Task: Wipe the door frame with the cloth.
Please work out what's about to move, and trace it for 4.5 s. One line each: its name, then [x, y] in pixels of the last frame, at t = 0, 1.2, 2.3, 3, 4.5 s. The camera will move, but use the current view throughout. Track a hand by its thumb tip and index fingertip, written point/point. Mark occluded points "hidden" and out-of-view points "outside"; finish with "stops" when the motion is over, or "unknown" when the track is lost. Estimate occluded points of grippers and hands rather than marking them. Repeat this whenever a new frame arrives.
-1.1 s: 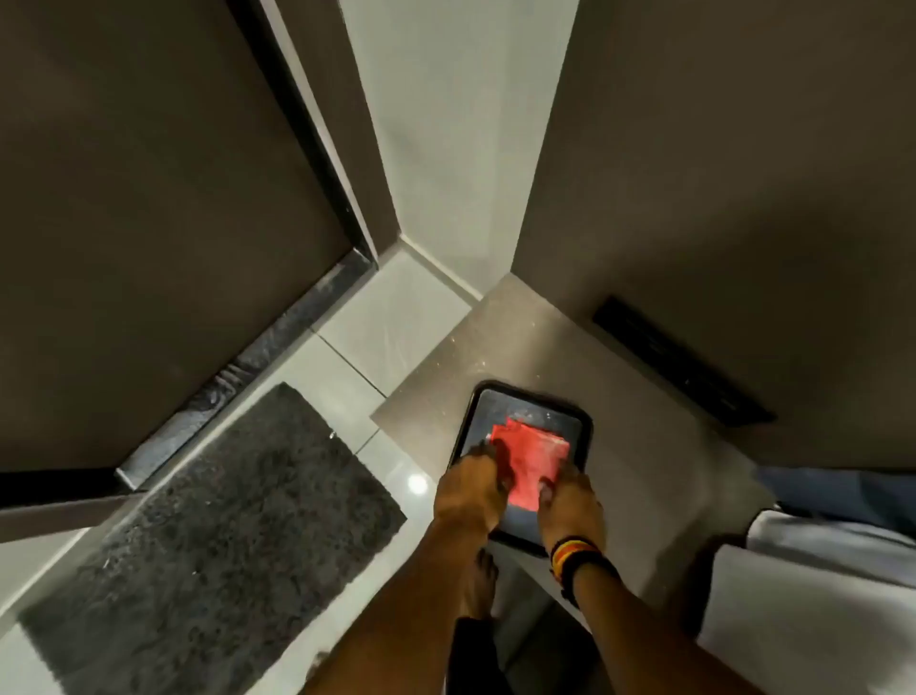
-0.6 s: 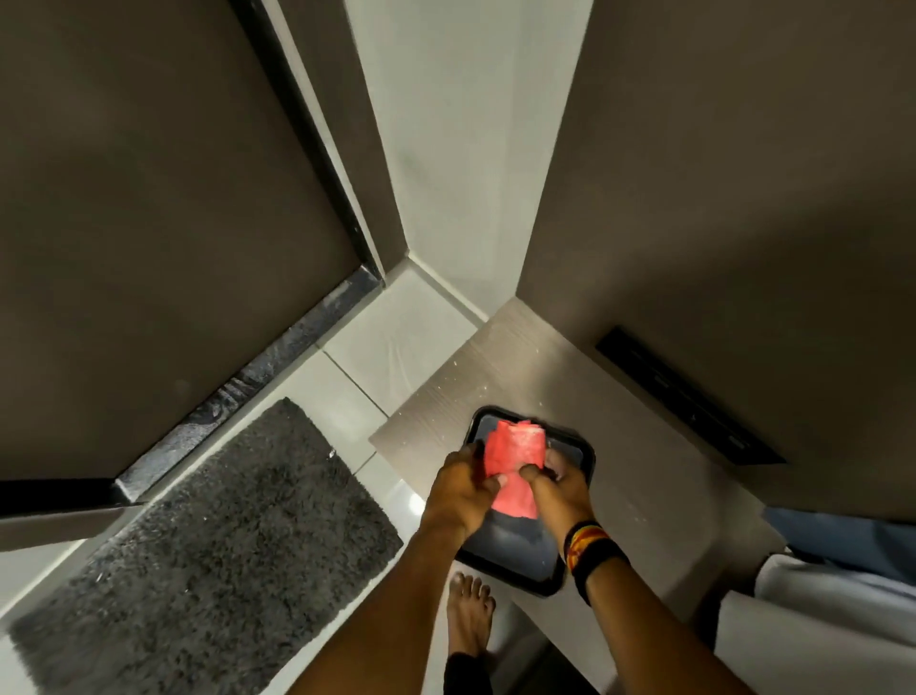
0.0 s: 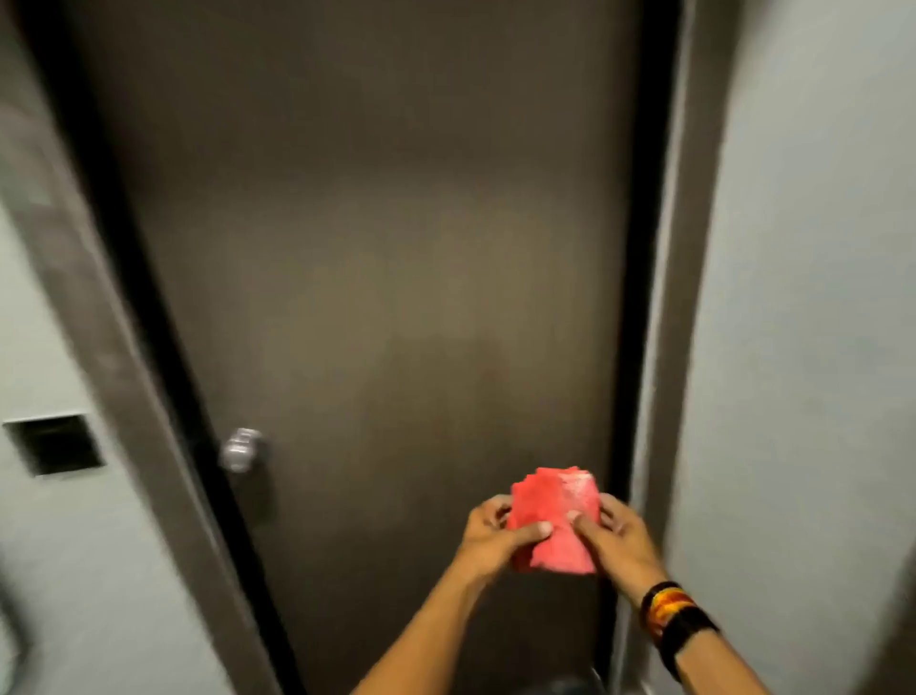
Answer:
pink cloth: [555, 519] [82, 408] [4, 222] outside [48, 415]
left hand: [543, 549]/[533, 524] [80, 418]/[60, 393] outside outside outside/[69, 383]
right hand: [576, 530]/[570, 512] [95, 443]/[109, 385] outside outside [84, 426]/[59, 343]

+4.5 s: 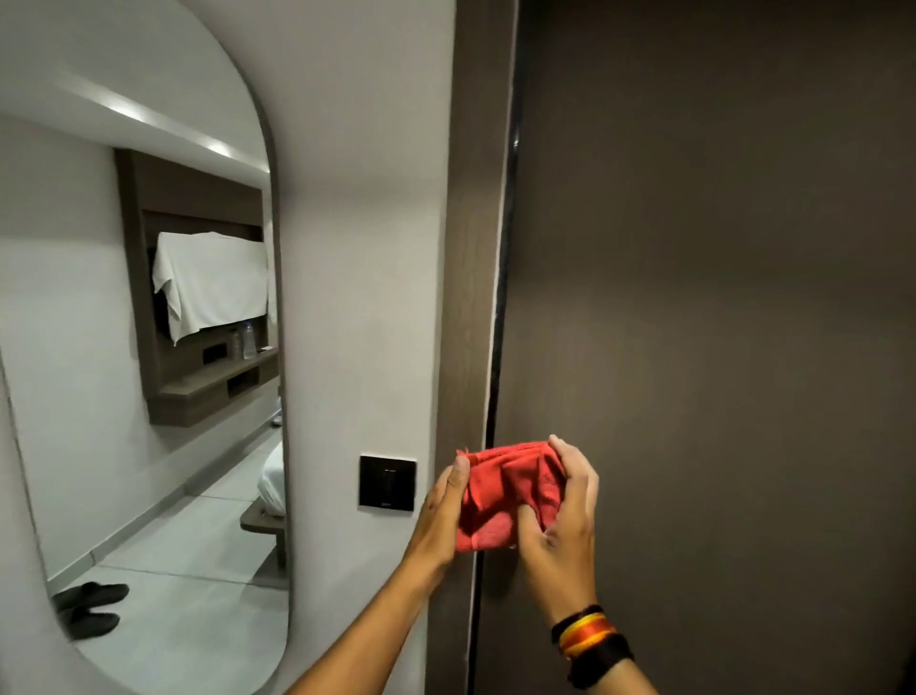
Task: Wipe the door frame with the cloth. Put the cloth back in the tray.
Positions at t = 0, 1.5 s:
pink cloth: [508, 494] outside
left hand: [465, 449]/[491, 457] outside
right hand: [532, 512]/[548, 438] outside

